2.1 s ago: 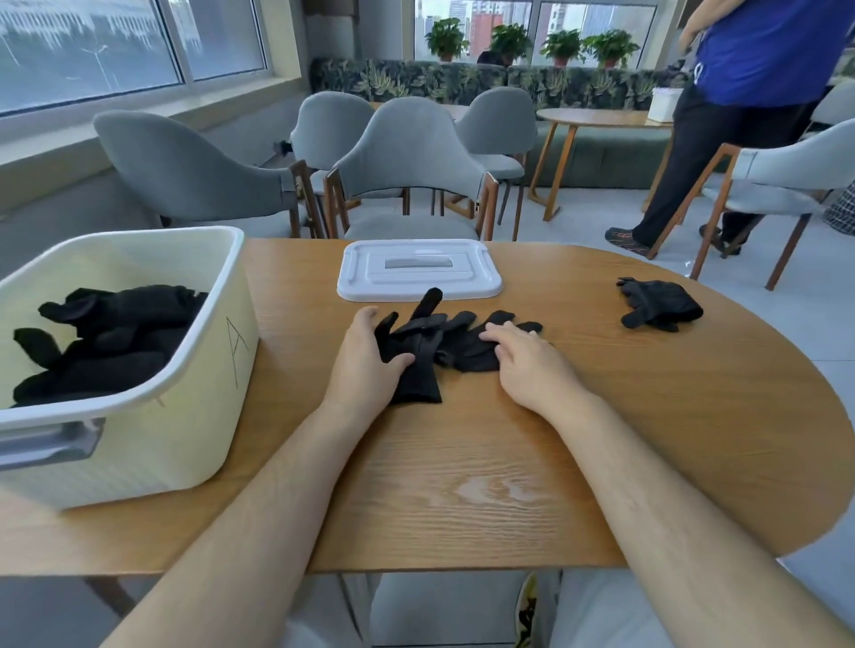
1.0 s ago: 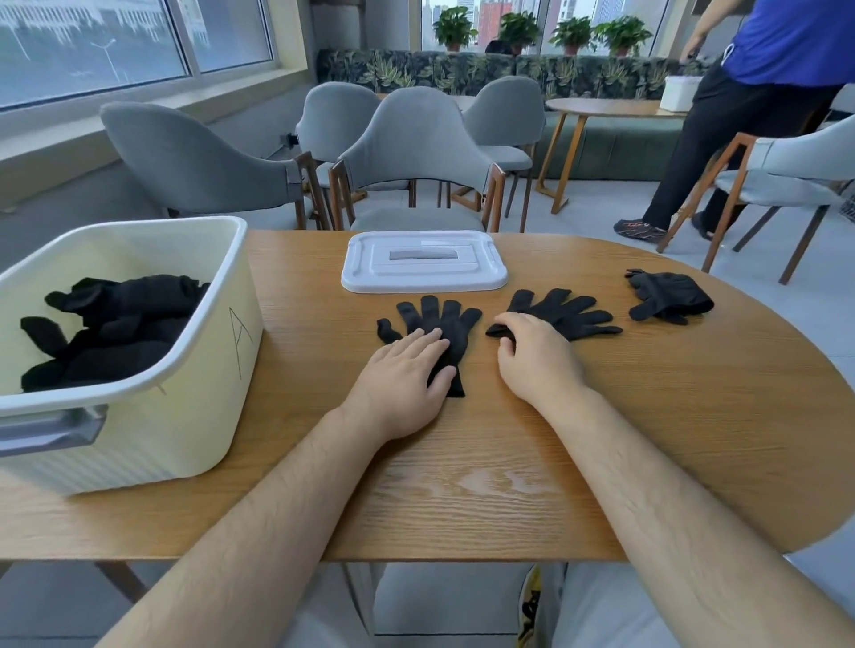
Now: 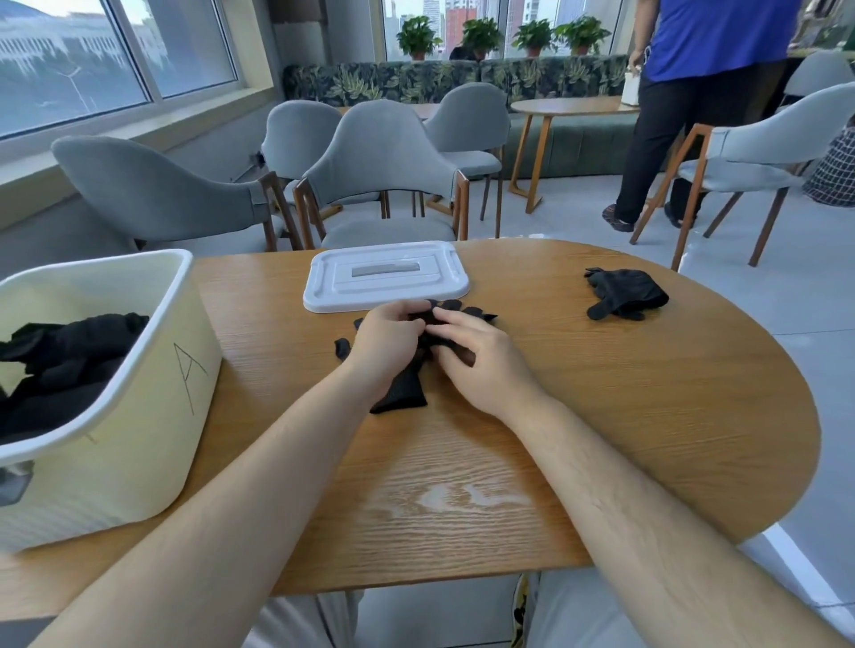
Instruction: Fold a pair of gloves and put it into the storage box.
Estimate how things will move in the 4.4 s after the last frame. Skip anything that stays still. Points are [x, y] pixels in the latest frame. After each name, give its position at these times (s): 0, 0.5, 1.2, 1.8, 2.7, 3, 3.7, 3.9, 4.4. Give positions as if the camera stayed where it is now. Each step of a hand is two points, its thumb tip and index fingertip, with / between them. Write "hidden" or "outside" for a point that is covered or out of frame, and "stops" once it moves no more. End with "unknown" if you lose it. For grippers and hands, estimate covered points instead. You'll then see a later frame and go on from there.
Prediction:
black glove: [398, 378] [369, 372] [373, 369] [373, 379] [367, 369] [381, 364] [366, 369] [372, 369] [374, 365]
black glove: [438, 329] [385, 355] [388, 352] [391, 367] [383, 359] [390, 357] [382, 364] [386, 362] [386, 357]
left hand: [418, 321]/[429, 304] [377, 405]/[365, 372] [379, 404]/[379, 377] [376, 406]/[383, 398] [379, 380]/[376, 394] [391, 368]/[365, 350] [382, 378]/[362, 364] [382, 378]/[371, 366] [384, 375]/[368, 345]
right hand: [441, 348]/[429, 324] [403, 391]/[400, 373] [419, 391]/[414, 389] [350, 347]/[364, 345] [389, 312]/[385, 311] [377, 323]/[388, 319] [357, 330]/[364, 330] [367, 321]/[373, 317] [388, 314]/[393, 317]

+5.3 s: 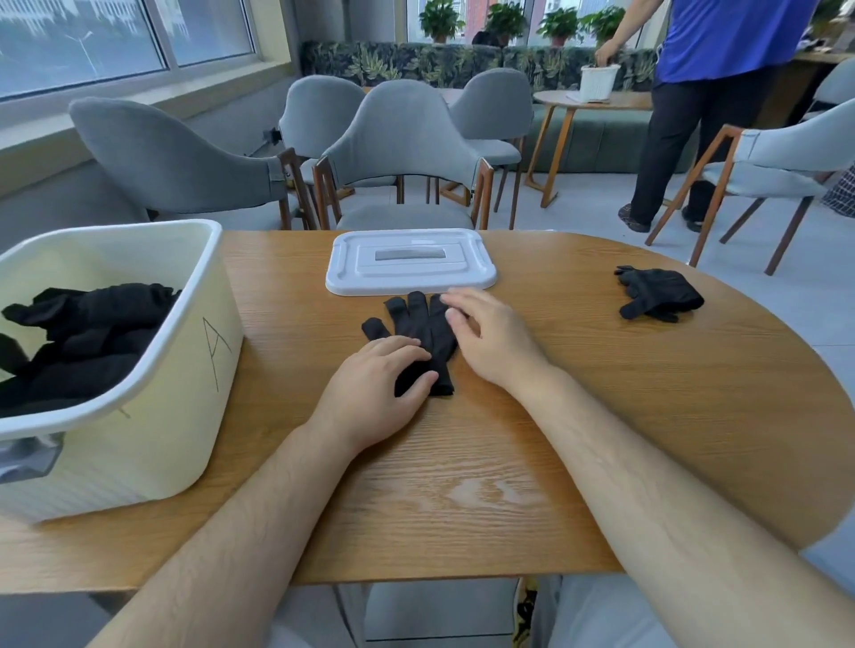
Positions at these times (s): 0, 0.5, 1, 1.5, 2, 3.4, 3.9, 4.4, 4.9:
black glove: [421, 345] [422, 339] [424, 344] [424, 348] [424, 348] [435, 348] [442, 337] [430, 317] [347, 260]
black glove: [422, 337] [423, 333] [424, 338] [424, 341] [425, 344] [435, 348] [442, 337] [430, 317] [347, 260]
left hand: [432, 372]/[429, 354] [435, 386]/[436, 364] [413, 360]/[413, 346] [412, 346]/[414, 346] [412, 363]/[412, 341] [444, 356]/[435, 335] [431, 353]/[428, 337] [394, 301]/[396, 330] [327, 238]/[323, 245]
right hand: [451, 311]/[442, 293] [440, 379]/[432, 353] [442, 364]/[433, 342] [440, 340]/[437, 339] [443, 351]/[438, 345] [448, 320]/[459, 331] [452, 320]/[445, 341] [449, 310]/[441, 319] [376, 258]/[372, 240]

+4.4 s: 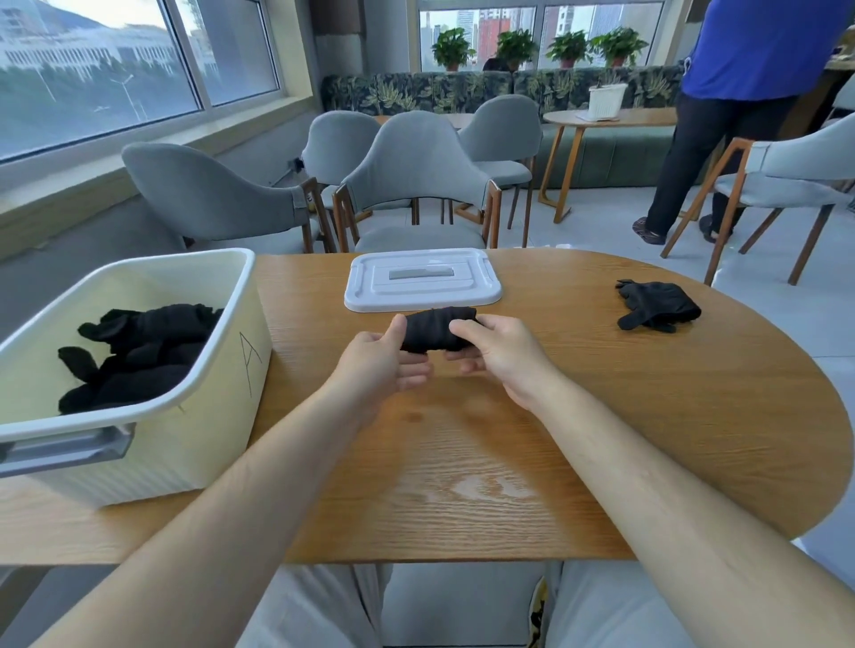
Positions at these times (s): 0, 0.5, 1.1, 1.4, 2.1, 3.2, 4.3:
black glove: [436, 330] [354, 279] [69, 325] [100, 344] [109, 341] hidden hidden
black glove: [436, 330] [354, 279] [69, 325] [100, 344] [109, 341] hidden hidden
pair of black gloves: [657, 305] [657, 305] [657, 305] [657, 305] [657, 305] [657, 305] [565, 315]
left hand: [403, 316]/[406, 343] [344, 263]/[341, 269] [82, 308]/[77, 303] [86, 345]/[94, 347] [105, 340]/[109, 342] [483, 328]/[482, 349] [527, 323]/[523, 314]
right hand: [453, 324]/[446, 332] [386, 279]/[382, 263] [134, 313]/[128, 306] [150, 347]/[156, 338] [139, 345]/[157, 333] [521, 323]/[509, 346] [548, 346]/[534, 338]

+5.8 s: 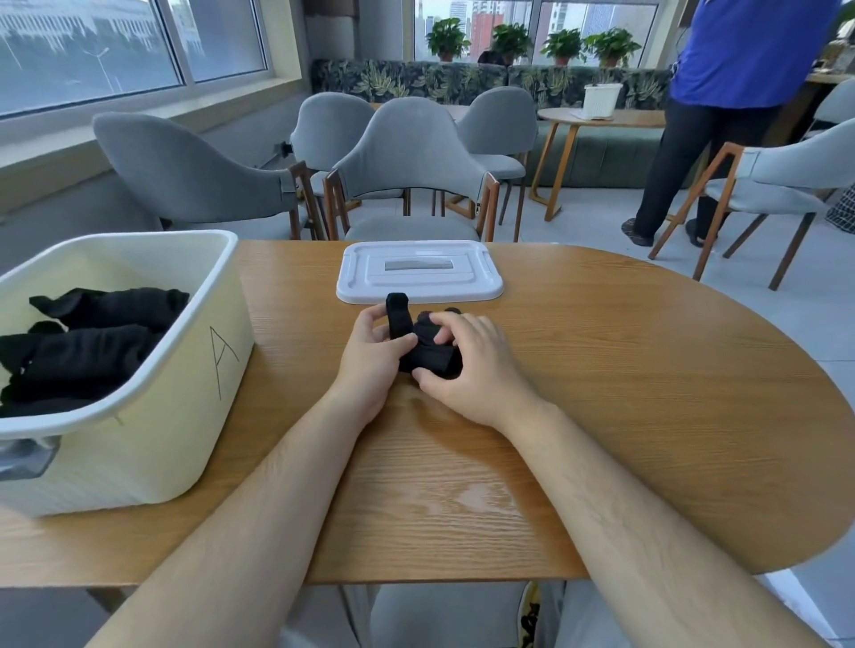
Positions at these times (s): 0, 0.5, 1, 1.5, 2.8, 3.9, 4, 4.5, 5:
left hand: [414, 339]/[398, 308] [412, 342]/[396, 321] [452, 400]/[442, 387] [429, 365]/[404, 361] [429, 401]/[419, 378] [436, 374]/[426, 384] [455, 397]/[442, 376] [427, 366]/[419, 359] [453, 397]/[433, 402]
right hand: [421, 369]/[428, 323] [436, 413]/[441, 409] [457, 338]/[468, 329] [443, 347]/[435, 344] [455, 381]/[437, 374] [453, 303]/[445, 299] [485, 301]/[482, 311] [453, 347]/[447, 361] [431, 357]/[452, 348]

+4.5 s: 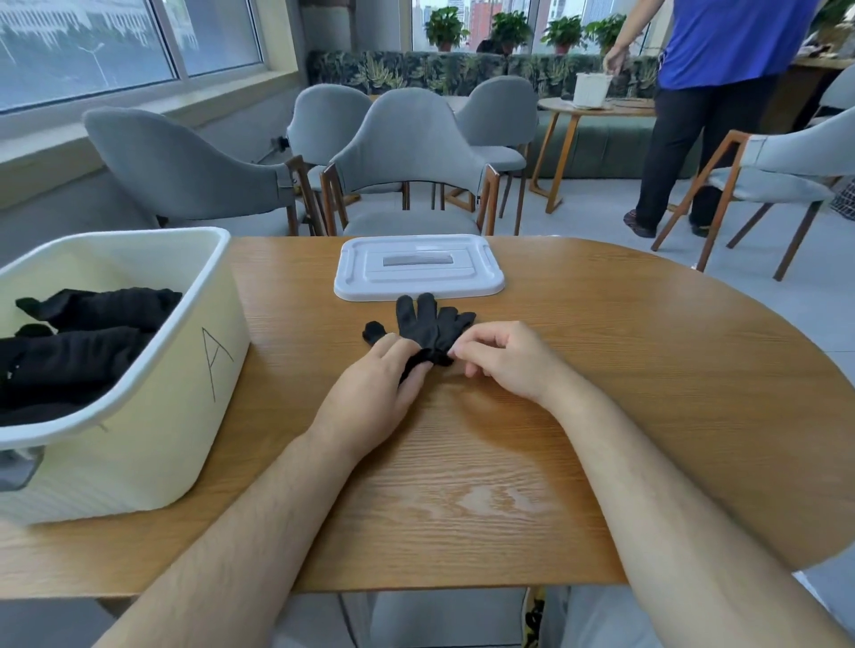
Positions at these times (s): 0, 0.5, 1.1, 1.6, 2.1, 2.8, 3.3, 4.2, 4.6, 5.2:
pair of black gloves: [426, 337] [431, 354] [430, 350] [432, 354] [432, 361] [431, 372] [433, 368] stops
left hand: [427, 365]/[419, 357] [454, 397]/[434, 402] [453, 399]/[434, 402] [453, 398]/[434, 403] [454, 400]/[435, 404] [463, 422]/[445, 403] [446, 379]/[433, 385] [449, 399]/[450, 367] stops
right hand: [454, 345]/[448, 360] [431, 356]/[453, 346] [443, 344]/[452, 291] [453, 337]/[466, 269] [430, 333]/[471, 294] [399, 328]/[409, 333] [412, 303]/[416, 304] [438, 315]/[446, 311] [435, 313]/[445, 314] [458, 316]/[476, 329]

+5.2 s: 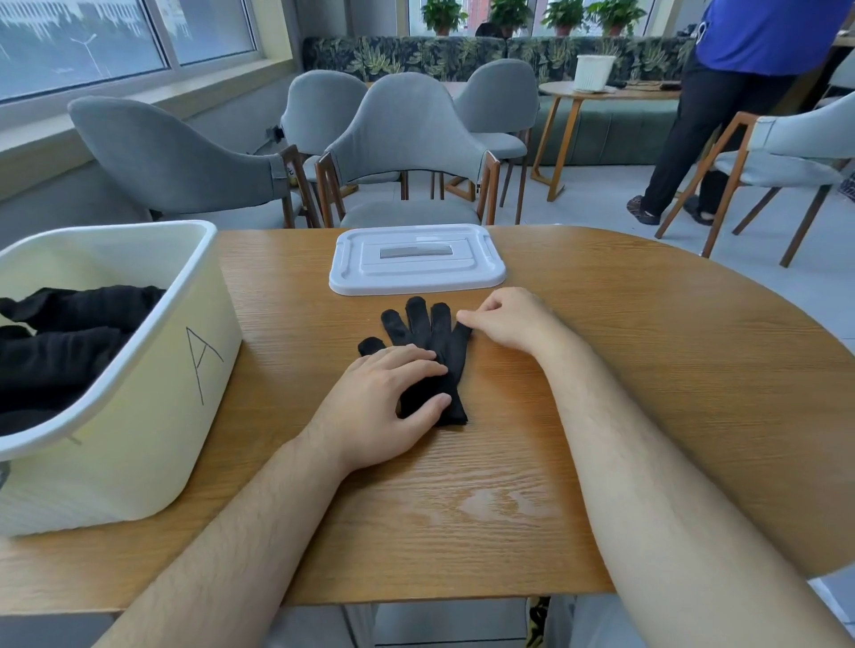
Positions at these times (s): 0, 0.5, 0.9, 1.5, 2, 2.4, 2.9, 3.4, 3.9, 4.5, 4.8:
pair of black gloves: [430, 361] [430, 357] [425, 352] [418, 342] [418, 347] [417, 348] [416, 356] [417, 352] [415, 358] [432, 348] [416, 285]
left hand: [445, 393]/[447, 366] [436, 383]/[431, 346] [426, 384]/[422, 359] [409, 370]/[399, 341] [418, 384]/[412, 353] [401, 358]/[402, 335] [399, 358]/[401, 357] [399, 363]/[400, 341] [424, 369]/[410, 348] [424, 365]/[414, 338] [381, 282]/[395, 315]
right hand: [458, 310]/[476, 324] [458, 302]/[472, 297] [428, 359]/[425, 351] [434, 356]/[429, 347] [429, 366]/[427, 353] [438, 352]/[430, 345] [429, 348]/[425, 351] [438, 354]/[435, 336] [433, 326]/[441, 342] [436, 327]/[437, 342] [429, 266]/[426, 267]

